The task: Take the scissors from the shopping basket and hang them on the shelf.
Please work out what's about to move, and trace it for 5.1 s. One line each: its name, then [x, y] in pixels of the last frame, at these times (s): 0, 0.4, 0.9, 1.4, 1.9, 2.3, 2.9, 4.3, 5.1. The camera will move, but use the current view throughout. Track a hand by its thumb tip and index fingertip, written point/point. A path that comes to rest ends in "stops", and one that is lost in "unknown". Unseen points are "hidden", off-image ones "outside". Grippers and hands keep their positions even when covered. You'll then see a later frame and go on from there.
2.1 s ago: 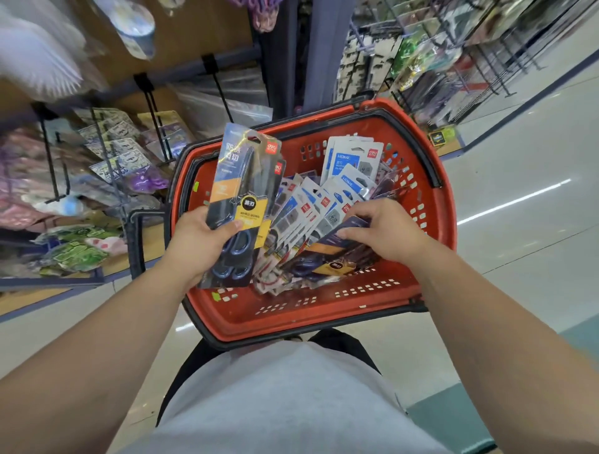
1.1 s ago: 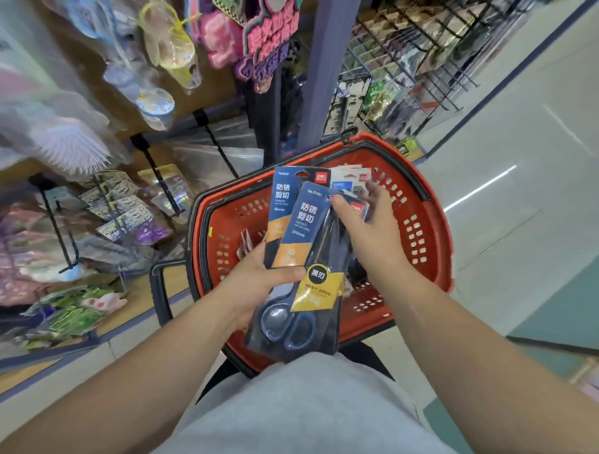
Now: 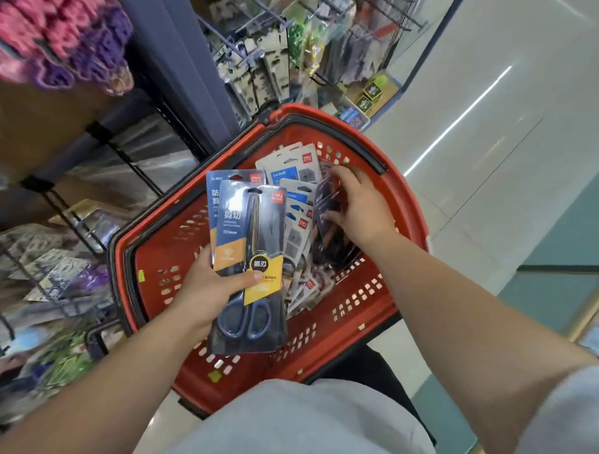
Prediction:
small blue scissors pack: [217, 211] [192, 219] [134, 230] [70, 209] [134, 231] [128, 245] hidden hidden hidden
large blue scissors pack: [251, 267] [234, 275] [185, 294] [141, 290] [177, 325] [168, 341] hidden hidden hidden
large blue scissors pack: hidden hidden [277, 245] [199, 313] [211, 303] [210, 286] hidden hidden hidden
large blue scissors pack: [332, 220] [324, 235] [302, 266] [229, 388] [231, 359] [241, 339] [178, 360] [226, 302] [165, 329]
large blue scissors pack: hidden hidden hidden hidden hidden hidden [299, 325] [324, 262] [320, 276]
left hand: [261, 281]/[243, 249] [246, 288]/[225, 257] [203, 305]/[171, 267] [161, 313]/[128, 262] [199, 343]/[181, 299] [185, 351]/[175, 300] [201, 370]/[189, 311] [243, 316]/[224, 284] [179, 347]/[170, 296]
right hand: [327, 215]/[328, 164] [320, 229]/[322, 191] [293, 240]/[304, 213] [205, 298]/[242, 263] [212, 279]/[261, 241] [238, 337]/[256, 295] [186, 334]/[207, 282] [333, 267]/[329, 254] [330, 257]/[331, 252]

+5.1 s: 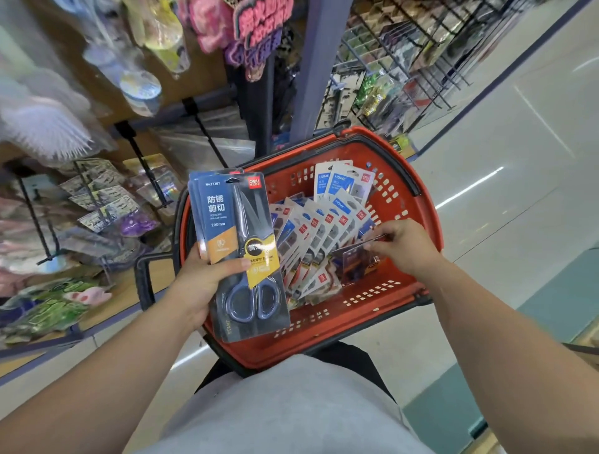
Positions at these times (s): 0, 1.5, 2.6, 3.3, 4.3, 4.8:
large blue scissors pack: [241, 255] [286, 277] [204, 317] outside hidden hidden
large blue scissors pack: [358, 255] [349, 251] [318, 239] outside hidden hidden
left hand: [252, 269]/[235, 239] [304, 287]/[267, 261] [207, 314]/[193, 296] outside unknown
right hand: [364, 246]/[366, 243] [342, 229]/[325, 228] [310, 229]/[324, 218] [15, 270]/outside unknown

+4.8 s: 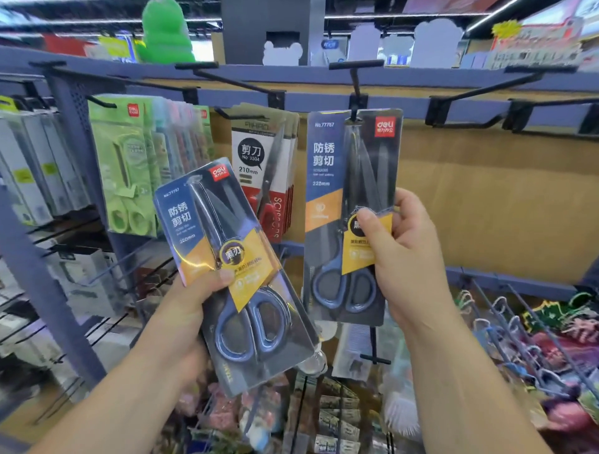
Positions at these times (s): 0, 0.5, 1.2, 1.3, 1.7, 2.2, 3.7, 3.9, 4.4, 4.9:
large blue scissors pack: hidden hidden [230, 214] [231, 214] [247, 258] [233, 271] [209, 261] [219, 261] [250, 261] [309, 240]
large blue scissors pack: [236, 274] [262, 260] [288, 253] [289, 253] [311, 249] [306, 255] [341, 194] [341, 178] stops
large blue scissors pack: [351, 217] [351, 189] [352, 167] [352, 167] [352, 167] [352, 167] hidden hidden hidden hidden
left hand: [232, 279]/[240, 254] [265, 262]/[259, 241] [289, 260]/[297, 235] [287, 259]/[295, 234] [283, 265]/[287, 247] [256, 256]/[252, 240] [228, 252]/[228, 227] [239, 251]/[239, 221] [282, 252]/[284, 222] [276, 250]/[275, 231]
right hand: [360, 206]/[363, 189] [357, 187]/[364, 181] [295, 296]/[312, 245] [298, 297]/[319, 257] [325, 283]/[347, 259] [347, 291]/[358, 264] [351, 221]/[359, 224] [360, 232]/[391, 221] [269, 290]/[297, 256] [323, 271]/[341, 254]

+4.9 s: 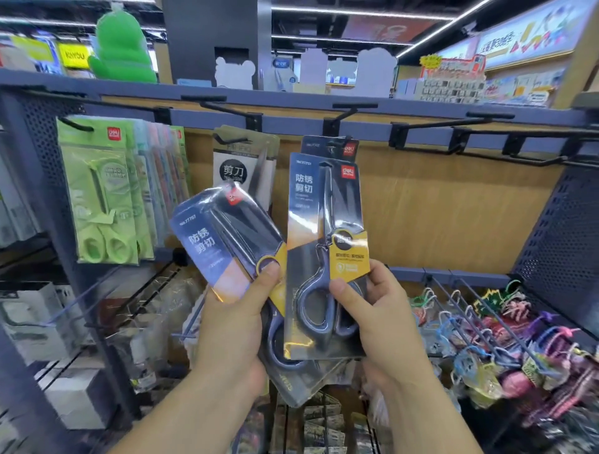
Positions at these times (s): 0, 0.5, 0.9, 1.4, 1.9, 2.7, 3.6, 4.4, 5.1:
small blue scissors pack: hidden [198, 165] [192, 157] [175, 156] [182, 159] [215, 219] [212, 243] [178, 234] [202, 237]
large blue scissors pack: hidden hidden hidden hidden hidden hidden [247, 343] [201, 348] [217, 350]
large blue scissors pack: [234, 271] [241, 269] [226, 265] [213, 265] [225, 269] [286, 272] [311, 276] [320, 222] [279, 186]
large blue scissors pack: [326, 257] [355, 269] [354, 245] [329, 212] [328, 197] [328, 197] [328, 197] hidden hidden
left hand: [276, 267]/[271, 249] [260, 256]/[249, 234] [241, 256]/[229, 237] [231, 256]/[220, 234] [239, 264]/[231, 236] [272, 252]/[270, 234] [248, 284]/[225, 248] [209, 284]/[203, 234] [234, 289]/[224, 241]
right hand: [326, 283]/[336, 266] [371, 309]/[373, 290] [368, 285]/[366, 266] [329, 233]/[334, 244] [337, 241]/[351, 239] [295, 300]/[311, 276] [335, 328]/[349, 302] [331, 254]/[334, 263] [219, 265]/[255, 243]

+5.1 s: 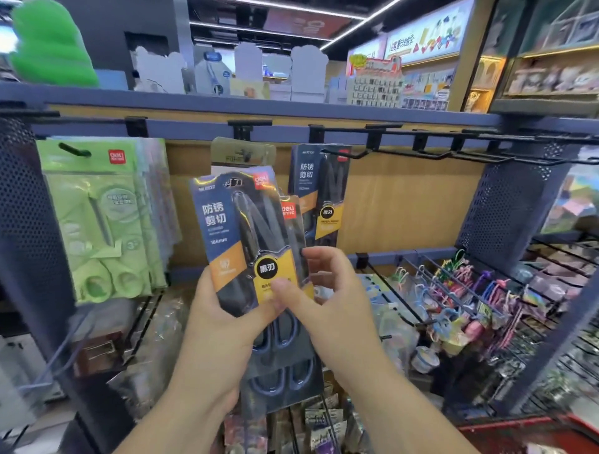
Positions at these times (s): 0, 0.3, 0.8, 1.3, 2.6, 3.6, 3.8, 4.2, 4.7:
small blue scissors pack: [251, 257] [259, 253] [250, 261] [275, 238] [375, 241] [329, 203] stops
large blue scissors pack: [283, 360] [301, 364] [301, 350] [293, 355] [251, 317] [285, 290] [293, 284] [348, 265] [363, 271]
large blue scissors pack: hidden hidden hidden hidden [187, 243] [234, 224] [243, 218] [301, 249] [285, 278]
left hand: [288, 301]/[257, 257] [291, 288]/[263, 252] [291, 304]/[272, 263] [309, 306]/[270, 270] [263, 312]/[232, 275] [296, 300]/[265, 253] [305, 296]/[273, 248] [306, 264]/[316, 248] [261, 276]/[273, 263]
right hand: [271, 281]/[297, 254] [269, 344]/[300, 265] [300, 310]/[312, 266] [297, 292]/[309, 270] [388, 303]/[391, 280] [337, 249]/[356, 245] [332, 265]/[339, 250] [334, 309]/[354, 266] [379, 320]/[380, 284]

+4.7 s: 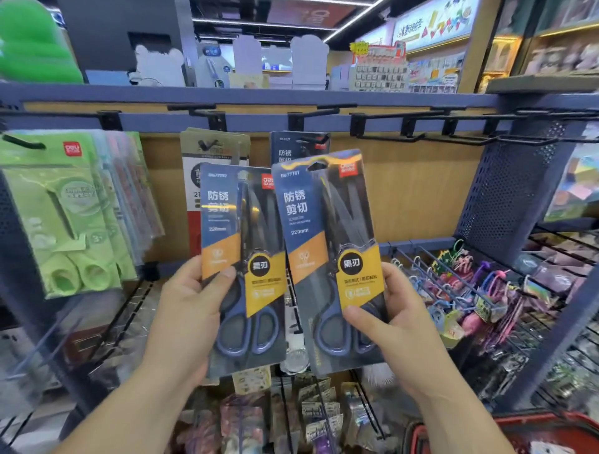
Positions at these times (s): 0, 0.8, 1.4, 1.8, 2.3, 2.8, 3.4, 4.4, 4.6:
large blue scissors pack: [332, 262] [332, 222] [358, 243] [359, 239] [336, 214] hidden hidden hidden hidden
large blue scissors pack: [243, 270] [241, 270] [318, 228] [318, 233] [309, 208] [306, 197] [306, 204] hidden hidden
left hand: [229, 268]/[240, 255] [217, 257]/[239, 251] [283, 217]/[306, 218] [286, 226]/[303, 224] [288, 204]/[293, 211] [286, 221]/[281, 228] [411, 362]/[392, 328] outside outside
right hand: [346, 312]/[351, 275] [347, 245]/[348, 231] [363, 245]/[359, 234] [361, 246]/[356, 239] [336, 231]/[325, 237] [318, 220]/[319, 217] [466, 377]/[468, 375] outside outside

